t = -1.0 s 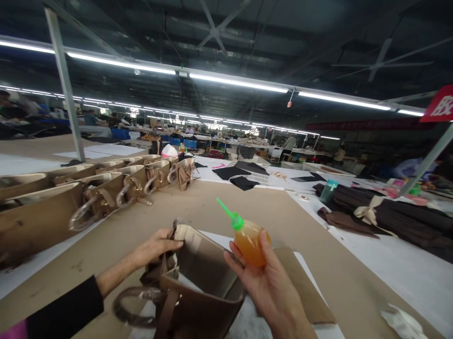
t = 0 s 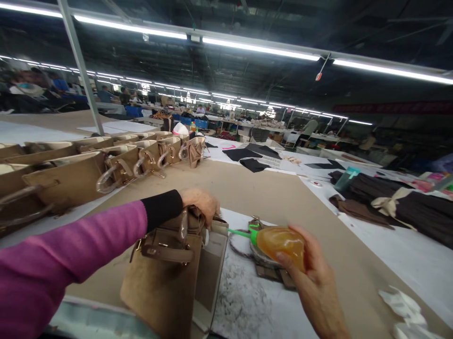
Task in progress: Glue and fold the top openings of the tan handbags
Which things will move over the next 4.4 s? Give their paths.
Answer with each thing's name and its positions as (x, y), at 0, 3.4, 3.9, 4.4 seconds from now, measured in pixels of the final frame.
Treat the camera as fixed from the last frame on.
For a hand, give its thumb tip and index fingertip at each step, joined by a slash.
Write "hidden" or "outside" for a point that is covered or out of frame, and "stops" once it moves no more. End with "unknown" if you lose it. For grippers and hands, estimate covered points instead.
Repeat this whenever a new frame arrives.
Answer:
tan handbag: (177, 271) hidden hidden (191, 232)
amber glue bottle with green nozzle: (277, 246) (256, 287) (251, 300) (261, 268)
right hand: (280, 248)/(290, 228) (253, 292)/(259, 270) (250, 303)/(252, 280) (264, 264)/(265, 255)

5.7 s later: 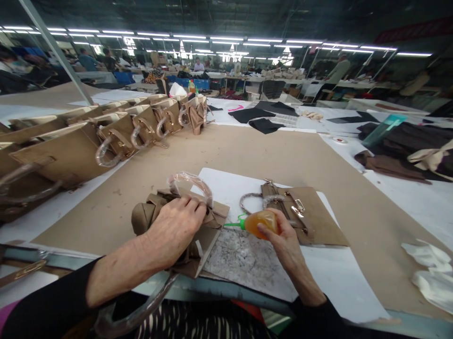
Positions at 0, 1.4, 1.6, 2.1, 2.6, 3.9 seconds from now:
amber glue bottle with green nozzle: (260, 224) (252, 258) (253, 262) (257, 261) (254, 267) (254, 227)
left hand: (194, 221)/(199, 214) (193, 222)/(198, 215) (192, 220)/(197, 215) (195, 219)/(198, 214) (193, 221)/(199, 214) (192, 207)/(196, 206)
right hand: (259, 223)/(265, 212) (255, 255)/(255, 239) (256, 259)/(256, 244) (261, 254)/(260, 245) (258, 260)/(257, 251) (250, 229)/(257, 216)

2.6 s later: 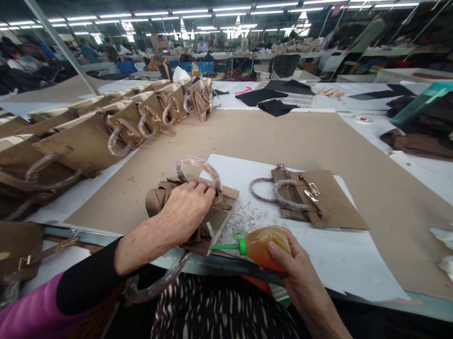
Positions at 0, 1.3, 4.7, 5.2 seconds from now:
tan handbag: (195, 218) (194, 210) (208, 205) (217, 188)
amber glue bottle with green nozzle: (265, 247) (265, 210) (269, 148) (279, 155)
left hand: (204, 203)/(209, 197) (202, 190)/(206, 189) (194, 176)/(184, 166) (207, 173)/(199, 174)
right hand: (270, 240)/(269, 232) (262, 212)/(268, 199) (283, 129)/(260, 139) unknown

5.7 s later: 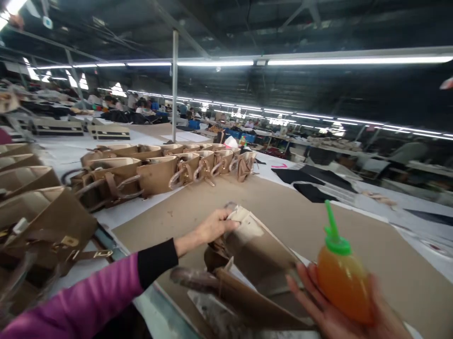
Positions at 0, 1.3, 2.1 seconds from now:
tan handbag: (253, 278) (236, 282) hidden
amber glue bottle with green nozzle: (343, 278) (381, 309) (375, 324)
left hand: (240, 227)/(242, 227) (264, 246)/(267, 246) unknown
right hand: (364, 265)/(326, 261) (377, 316)/(390, 292) (373, 328)/(383, 303)

